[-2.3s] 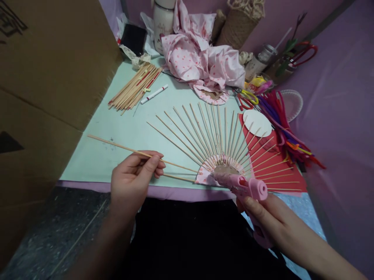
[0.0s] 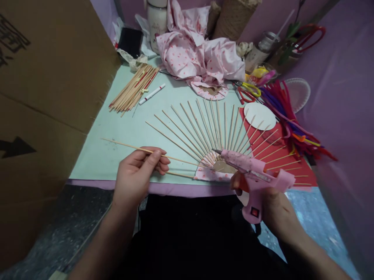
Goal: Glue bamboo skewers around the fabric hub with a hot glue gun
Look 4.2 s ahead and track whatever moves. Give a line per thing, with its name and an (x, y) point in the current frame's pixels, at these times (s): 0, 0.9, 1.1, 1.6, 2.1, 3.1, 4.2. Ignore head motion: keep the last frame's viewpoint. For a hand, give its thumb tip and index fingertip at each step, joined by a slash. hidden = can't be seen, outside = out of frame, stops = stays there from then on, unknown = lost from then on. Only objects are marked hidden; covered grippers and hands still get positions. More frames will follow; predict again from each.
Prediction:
bamboo skewer: (152, 152) (171, 152) (173, 151) (176, 150) (176, 149) (174, 151) (171, 151)
left hand: (160, 150)/(161, 153) (164, 144)/(169, 145) (166, 144)/(164, 153) (189, 160)/(190, 160) (191, 160)/(193, 160) (195, 163)/(192, 164) (193, 164)/(190, 163)

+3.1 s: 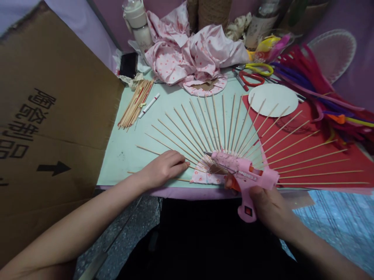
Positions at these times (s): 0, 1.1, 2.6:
right hand: (252, 186)/(221, 166) (247, 184)/(226, 184) (251, 185)/(225, 181)

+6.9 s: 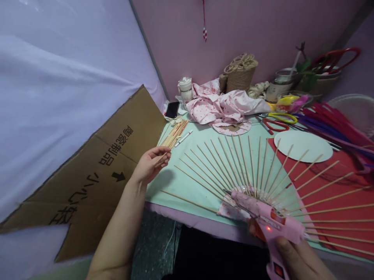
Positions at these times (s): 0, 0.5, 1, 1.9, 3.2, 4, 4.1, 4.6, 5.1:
pink hot glue gun: (270, 220) (278, 219) (288, 236) (261, 226) hidden (258, 213) (266, 214) (286, 220) (291, 219)
bamboo skewer: (168, 150) (152, 161) (162, 173) (160, 174) (159, 174) (165, 175) (170, 176) (191, 182) (196, 187)
left hand: (169, 155)/(168, 152) (161, 161)/(160, 163) (165, 171)/(169, 176) (168, 174)/(173, 178) (166, 174)/(171, 178) (172, 175)/(177, 179) (179, 176)/(182, 180) (196, 179)/(197, 183) (196, 190)/(194, 198)
right hand: (268, 226)/(248, 221) (283, 234)/(256, 222) (266, 236)/(264, 242) (245, 227)/(264, 256) unknown

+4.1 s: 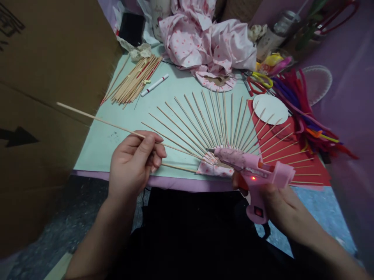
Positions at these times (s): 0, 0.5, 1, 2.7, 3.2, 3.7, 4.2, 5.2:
pink hot glue gun: (256, 171) (271, 174) (276, 172) (264, 168) (263, 168) (265, 168) (267, 169) (269, 169)
bamboo skewer: (137, 135) (168, 144) (175, 150) (172, 146) (172, 148) stops
left hand: (155, 135)/(159, 141) (175, 141)/(176, 145) (175, 153)/(172, 163) (197, 160)/(190, 162) (196, 160)/(187, 162) (197, 160)/(188, 162) (197, 161)/(190, 164) (198, 163)/(189, 163)
right hand: (257, 180)/(233, 180) (282, 185)/(246, 183) (287, 181)/(247, 181) (276, 173)/(240, 176) (271, 172)/(241, 180) (273, 174)/(236, 168) (278, 175)/(238, 173) (281, 175)/(244, 179)

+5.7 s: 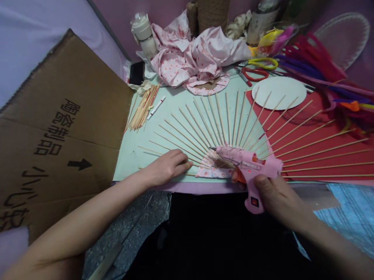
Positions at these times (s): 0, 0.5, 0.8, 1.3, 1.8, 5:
pink hot glue gun: (251, 166) (252, 166) (252, 167) (253, 167) (253, 167) (228, 163)
bamboo skewer: (169, 157) (168, 157) (170, 160) (172, 159) (171, 159) (171, 150)
left hand: (190, 167)/(189, 168) (191, 167)/(189, 168) (188, 168)/(191, 167) (184, 168)/(191, 165) (187, 167)/(195, 164) (136, 120)/(133, 122)
right hand: (256, 172)/(234, 178) (256, 172)/(233, 176) (256, 172)/(232, 175) (257, 172)/(234, 176) (256, 172)/(232, 175) (220, 165)/(205, 169)

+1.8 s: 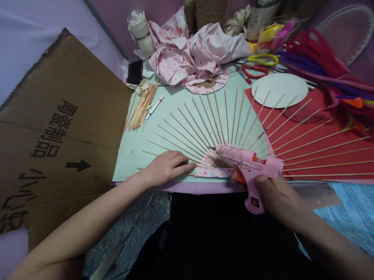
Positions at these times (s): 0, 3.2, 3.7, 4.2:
pink hot glue gun: (252, 166) (227, 163) (234, 171) (241, 173)
bamboo skewer: (171, 159) (170, 149) stops
bamboo skewer: hidden (131, 124) (137, 118) (158, 144)
left hand: (186, 167)/(194, 164) (134, 120)/(132, 122) (143, 123)/(138, 123) (164, 144)/(154, 140)
right hand: (255, 172)/(231, 175) (219, 165)/(204, 169) (235, 174)/(218, 177) (236, 176)/(231, 187)

